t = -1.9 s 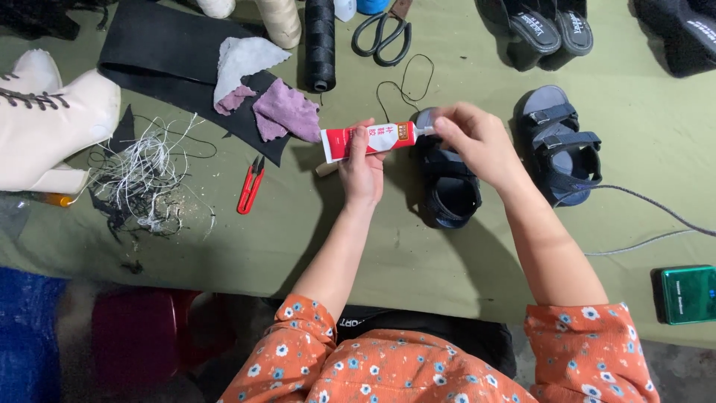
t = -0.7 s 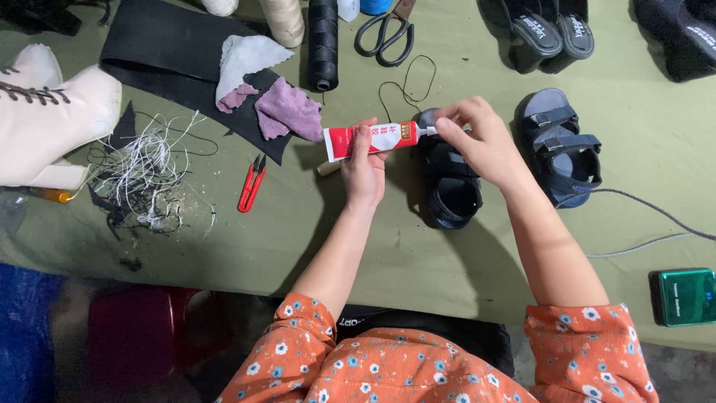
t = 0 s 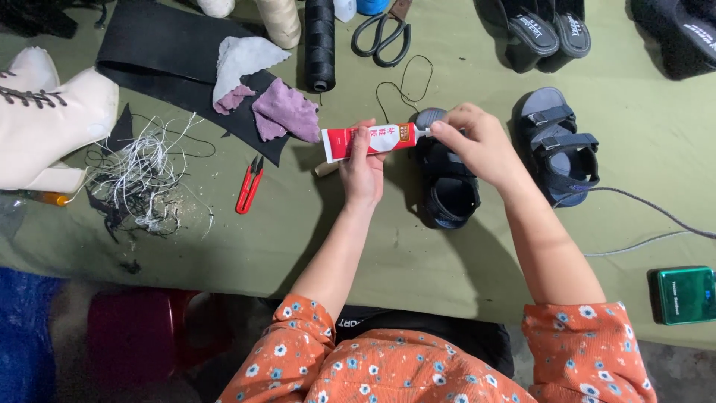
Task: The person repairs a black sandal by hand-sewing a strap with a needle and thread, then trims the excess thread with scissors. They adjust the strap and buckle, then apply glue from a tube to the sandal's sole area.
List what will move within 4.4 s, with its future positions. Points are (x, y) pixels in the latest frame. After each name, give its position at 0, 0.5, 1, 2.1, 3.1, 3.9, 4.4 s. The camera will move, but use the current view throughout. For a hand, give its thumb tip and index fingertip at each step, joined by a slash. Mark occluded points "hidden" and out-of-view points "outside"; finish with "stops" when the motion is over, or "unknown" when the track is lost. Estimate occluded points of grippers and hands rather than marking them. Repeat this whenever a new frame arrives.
right hand: (433, 131)/(433, 132) (429, 136)/(432, 131) (425, 132)/(430, 126) (436, 128)/(432, 115) (433, 120)/(427, 122) (434, 120)/(429, 126) (430, 134)/(427, 137)

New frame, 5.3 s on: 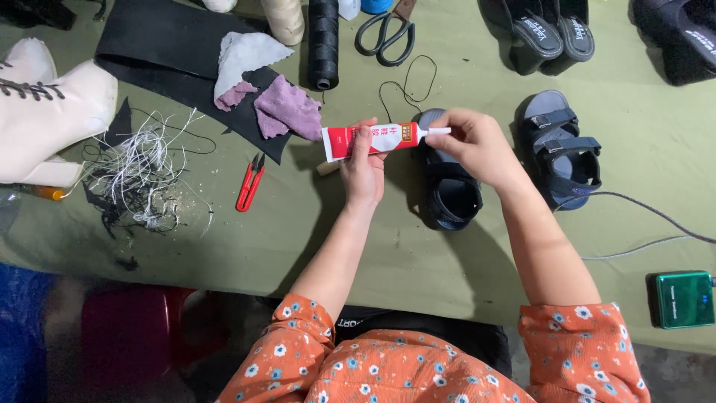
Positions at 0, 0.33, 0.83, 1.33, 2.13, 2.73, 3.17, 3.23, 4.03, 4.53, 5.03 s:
right hand: (433, 133)/(431, 139) (435, 125)/(432, 141) (434, 137)/(431, 133) (439, 137)/(435, 115) (438, 133)/(436, 124) (436, 121)/(433, 141) (436, 123)/(433, 144) (431, 135)/(428, 135) (434, 135)/(435, 130) (453, 111)/(443, 125) (441, 123)/(439, 125)

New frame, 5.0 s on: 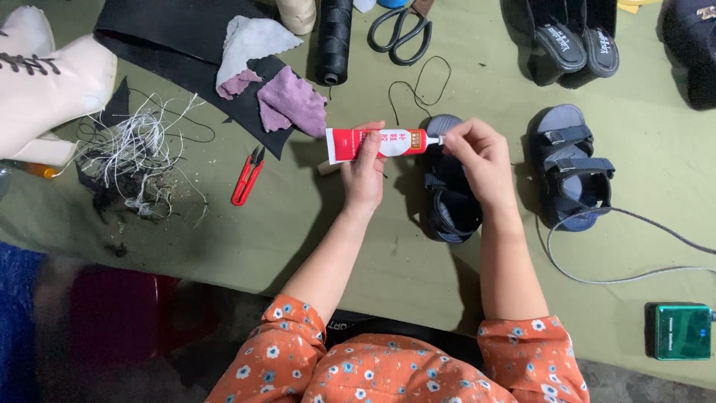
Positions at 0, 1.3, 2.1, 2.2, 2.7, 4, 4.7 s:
red and white glue tube: (378, 143) (363, 138) (365, 135) (368, 132) (430, 196) (499, 233) (495, 236)
small white glue cap: (443, 140) (462, 88) (440, 88) stops
black strap sandal: (452, 181) (452, 181) (479, 186) (487, 189) (500, 206) (521, 219) (528, 219)
left hand: (374, 134)/(376, 125) (345, 126)/(357, 121) (342, 126)/(361, 118) (346, 129)/(364, 118) (443, 207)/(426, 175) (514, 247)/(507, 224) (507, 245)/(497, 232)
right hand: (449, 135)/(447, 137) (464, 92)/(473, 89) (490, 134)/(494, 122) (517, 141)/(519, 132) (569, 170)/(533, 161) (573, 188)/(538, 173) (581, 184)/(546, 175)

